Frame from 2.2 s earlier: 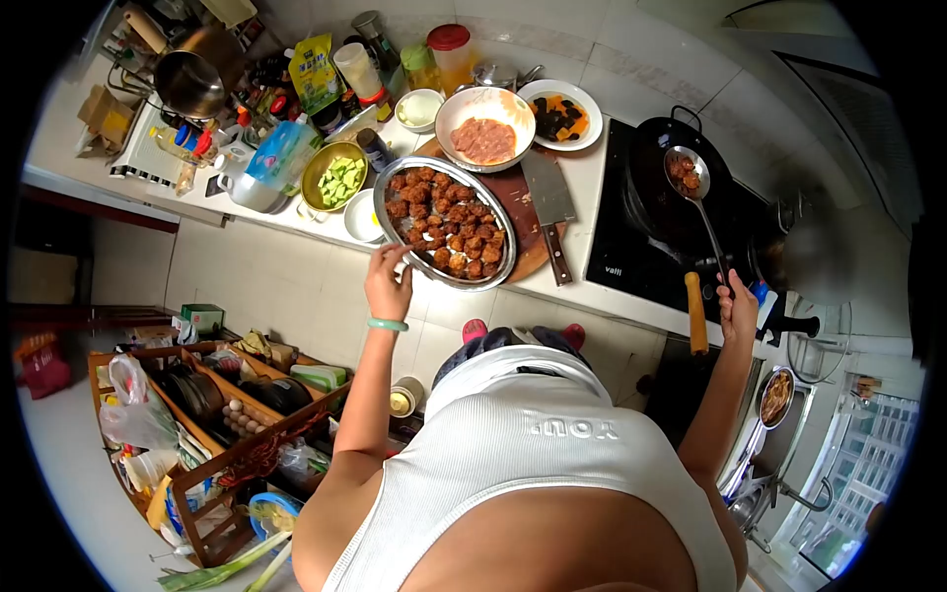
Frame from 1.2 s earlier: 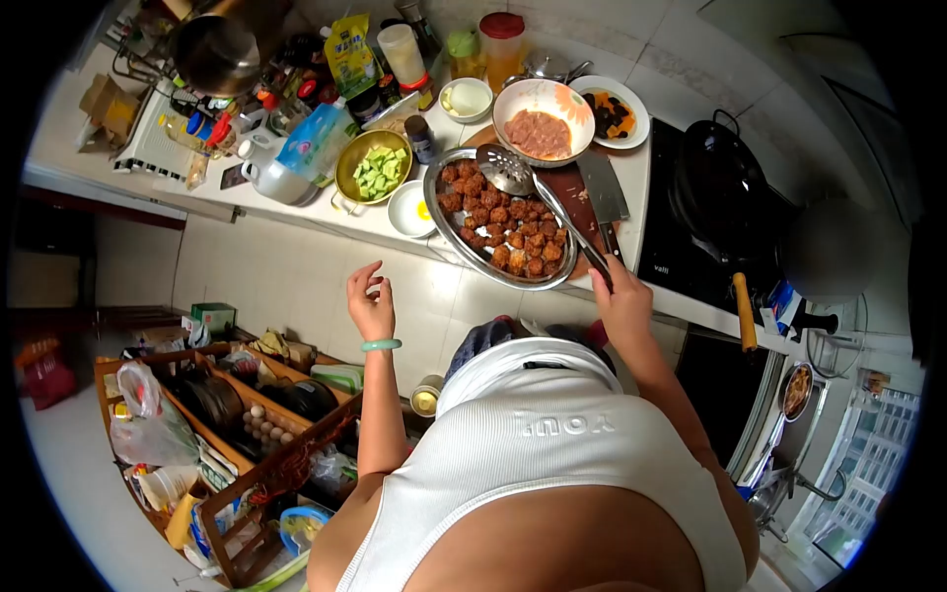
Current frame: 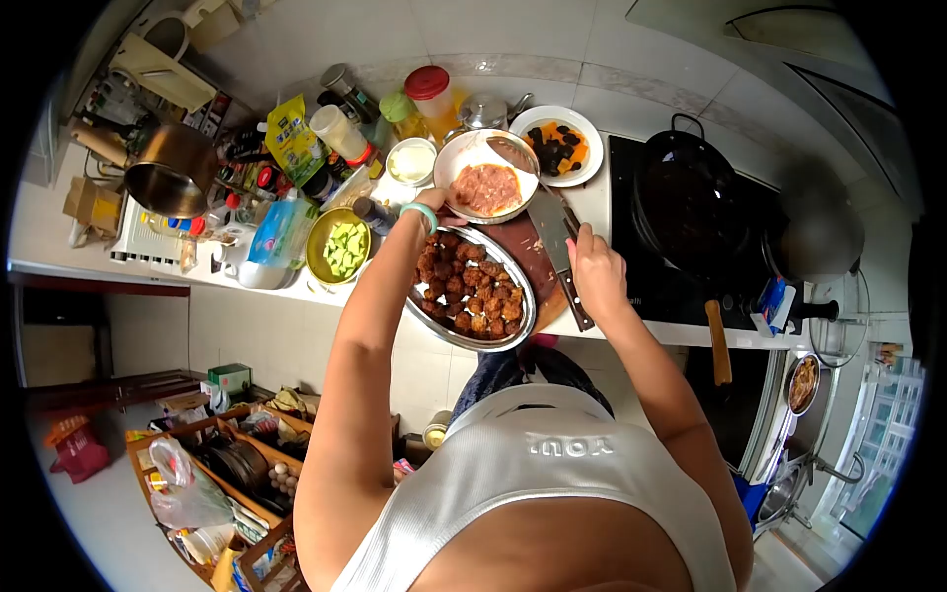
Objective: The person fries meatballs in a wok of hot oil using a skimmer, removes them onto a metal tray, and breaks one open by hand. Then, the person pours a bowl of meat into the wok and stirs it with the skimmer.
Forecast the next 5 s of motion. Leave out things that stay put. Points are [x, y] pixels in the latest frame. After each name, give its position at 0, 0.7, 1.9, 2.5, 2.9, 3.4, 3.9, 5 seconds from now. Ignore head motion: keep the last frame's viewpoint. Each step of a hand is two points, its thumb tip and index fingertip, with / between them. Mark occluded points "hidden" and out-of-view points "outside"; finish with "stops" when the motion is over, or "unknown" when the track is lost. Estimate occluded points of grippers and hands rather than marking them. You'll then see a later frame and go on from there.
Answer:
metal skimmer with dark handle: [547, 189] [495, 216] [567, 238] [587, 255] [616, 260] [722, 254] [724, 260] [725, 244]
white floral bowl: [485, 175] [475, 168] [549, 185] [564, 199] [567, 203] [545, 201] [493, 205] [448, 185]
heap of sliced meat: [485, 188] [446, 174] [515, 165] [536, 181] [568, 174] [696, 183] [700, 224] [694, 216]
left hand: [456, 201]/[460, 196] [450, 206]/[445, 178] [524, 232]/[490, 173] [533, 239]/[505, 190] [534, 241]/[516, 197] [512, 234]/[500, 202] [463, 238]/[459, 217] [420, 203]/[425, 192]
right hand: [570, 244]/[586, 229] [536, 268]/[534, 278] [609, 306]/[596, 306] [631, 327]/[617, 325] [657, 327]/[645, 326] [748, 329]/[736, 327] [747, 299]/[741, 308] [733, 298]/[744, 299]

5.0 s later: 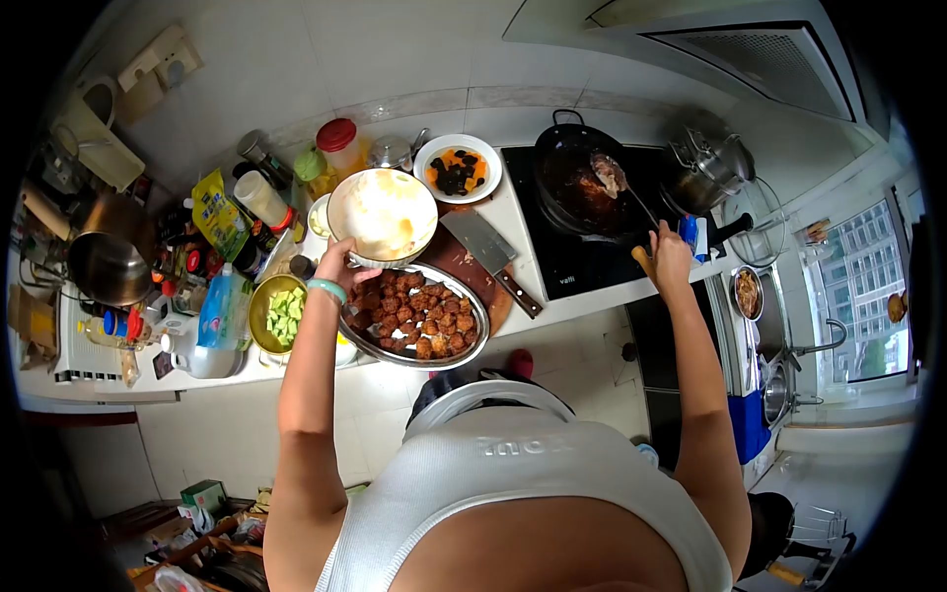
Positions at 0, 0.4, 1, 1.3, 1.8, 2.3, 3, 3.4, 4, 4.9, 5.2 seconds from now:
metal skimmer with dark handle: [630, 194] [640, 193] [623, 209] [635, 193] [622, 206] [626, 190] [631, 208] [604, 206] [623, 175] [631, 199] [634, 177]
white floral bowl: [382, 216] [381, 227] [407, 240] [419, 233] [419, 235] [428, 231] [431, 232] [429, 238] [448, 233] [510, 241] [530, 242]
heap of sliced meat: [596, 184] [597, 189] [594, 188] [606, 184] [584, 186] [594, 186] [589, 187] [570, 178] [590, 186] [595, 180] [598, 189]
left hand: [359, 240]/[357, 233] [356, 261]/[364, 251] [392, 288]/[386, 266] [404, 281]/[400, 259] [401, 285]/[397, 263] [412, 284]/[409, 261] [415, 281]/[411, 261] [413, 288]/[414, 270] [437, 284]/[432, 263] [505, 288]/[492, 268] [526, 291]/[509, 267]
right hand: [653, 233]/[663, 230] [661, 224]/[669, 218] [660, 222]/[660, 235] [664, 223]/[671, 213] [652, 220]/[654, 228] [660, 219]/[664, 209] [660, 224]/[664, 229] [638, 213]/[637, 223] [651, 196]/[648, 181] [687, 222]/[679, 208] [675, 209]/[675, 194]

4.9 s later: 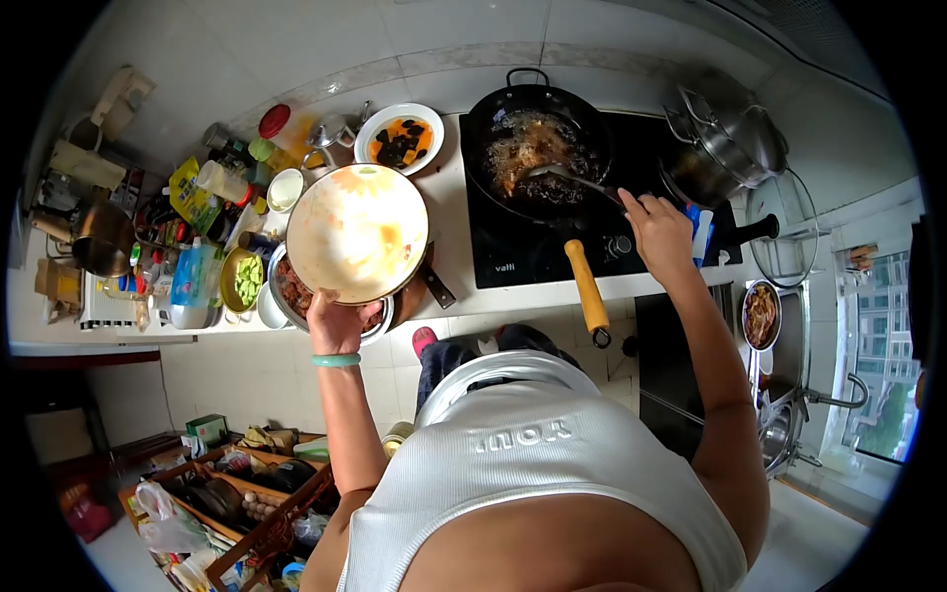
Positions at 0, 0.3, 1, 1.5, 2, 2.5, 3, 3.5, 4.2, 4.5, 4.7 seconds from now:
metal skimmer with dark handle: [573, 178] [589, 149] [553, 192] [589, 153] [581, 184] stops
white floral bowl: [358, 234] [378, 236] [392, 212] [389, 201] [422, 182] [452, 188] [458, 190] [777, 346] [767, 348] [764, 350] [767, 357]
heap of sliced meat: [528, 152] [542, 163] [507, 163] [539, 164] stops
left hand: [334, 286]/[343, 261] [351, 291]/[359, 261] [357, 263]/[370, 235] [348, 254]/[358, 222] [378, 235]/[377, 192] [403, 239]/[408, 190] [417, 240]/[423, 205] [772, 357]/[768, 330] [782, 348]/[773, 332] [722, 341]/[721, 316] [595, 337]/[587, 317]
right hand: [637, 216]/[625, 194] [629, 194]/[630, 173] [606, 209]/[602, 218] [627, 217]/[628, 192] [629, 238]/[630, 209] [496, 223]/[498, 220] [548, 183]/[539, 170] [781, 388]/[778, 373] [765, 355]/[764, 352] [767, 365]/[771, 370] [811, 319]/[804, 330]

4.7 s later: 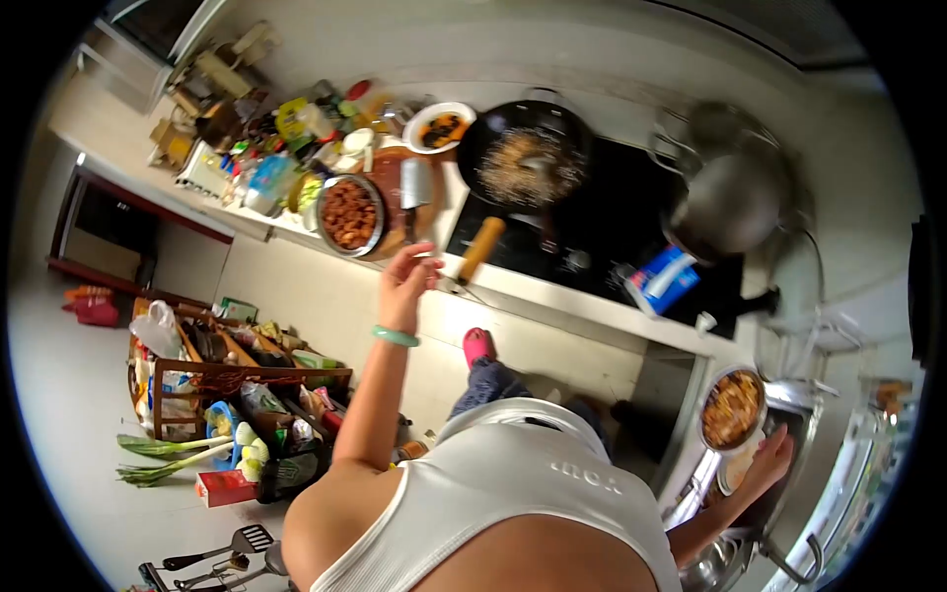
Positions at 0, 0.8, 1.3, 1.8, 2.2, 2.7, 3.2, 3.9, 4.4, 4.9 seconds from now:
metal skimmer with dark handle: [542, 184] [537, 169] [556, 145] [524, 181] [515, 178] [552, 147] [521, 177] [545, 166] [564, 171] [520, 188]
heap of sliced meat: [524, 166] [524, 166] [517, 159] [514, 163] [500, 155] [523, 160] [507, 162] [522, 163] [526, 165] [505, 163]
left hand: [428, 263]/[430, 246] [316, 229]/[315, 229] [317, 233]/[316, 235] [297, 262]/[296, 261] [301, 265]/[301, 262] [311, 257]/[311, 253] [318, 276]/[314, 271] [327, 277]/[324, 273] [325, 276]/[323, 272] [326, 285]/[323, 280]
right hand: [777, 424]/[766, 437] [550, 221]/[560, 200] [556, 179]/[576, 180] [538, 197]/[539, 212] [530, 194]/[530, 211] [556, 179]/[571, 175] [538, 192]/[539, 208] [554, 200]/[568, 199] [578, 194]/[591, 192] [543, 198]/[543, 213]

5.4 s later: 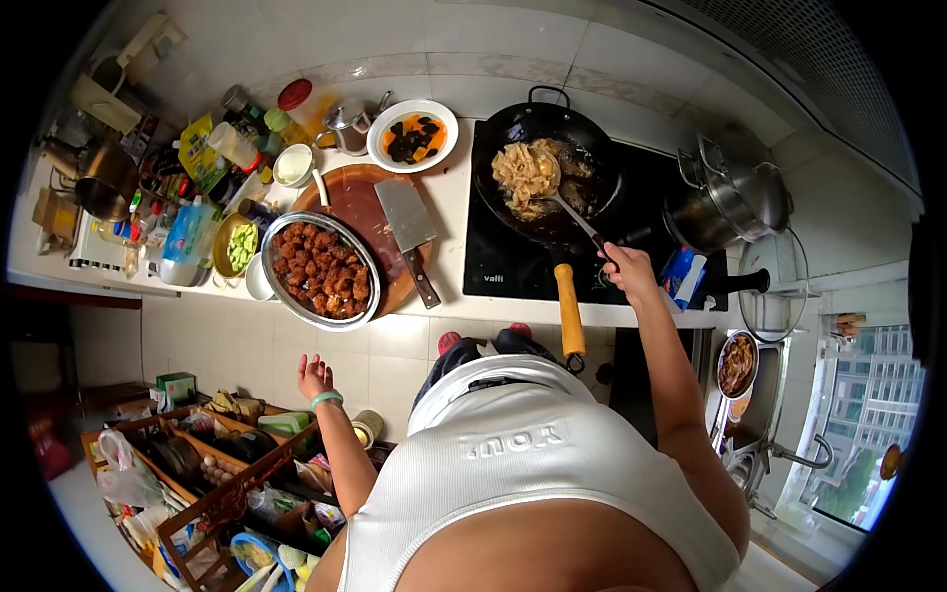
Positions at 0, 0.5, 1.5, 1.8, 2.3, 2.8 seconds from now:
metal skimmer with dark handle: [567, 209] [604, 164] [557, 221] [555, 219] [576, 190] [569, 212]
heap of sliced meat: [525, 175] [549, 176] [516, 188] [516, 186] [542, 182] [529, 189]
left hand: [312, 362]/[303, 354] [313, 356]/[304, 348] [319, 374]/[308, 365] [322, 367]/[311, 358] [321, 333]/[327, 327] [297, 314]/[308, 300]
right hand: [606, 243]/[601, 256] [635, 217]/[647, 207] [607, 248]/[606, 263] [605, 248]/[599, 264] [617, 245]/[627, 232] [630, 261]/[640, 233]

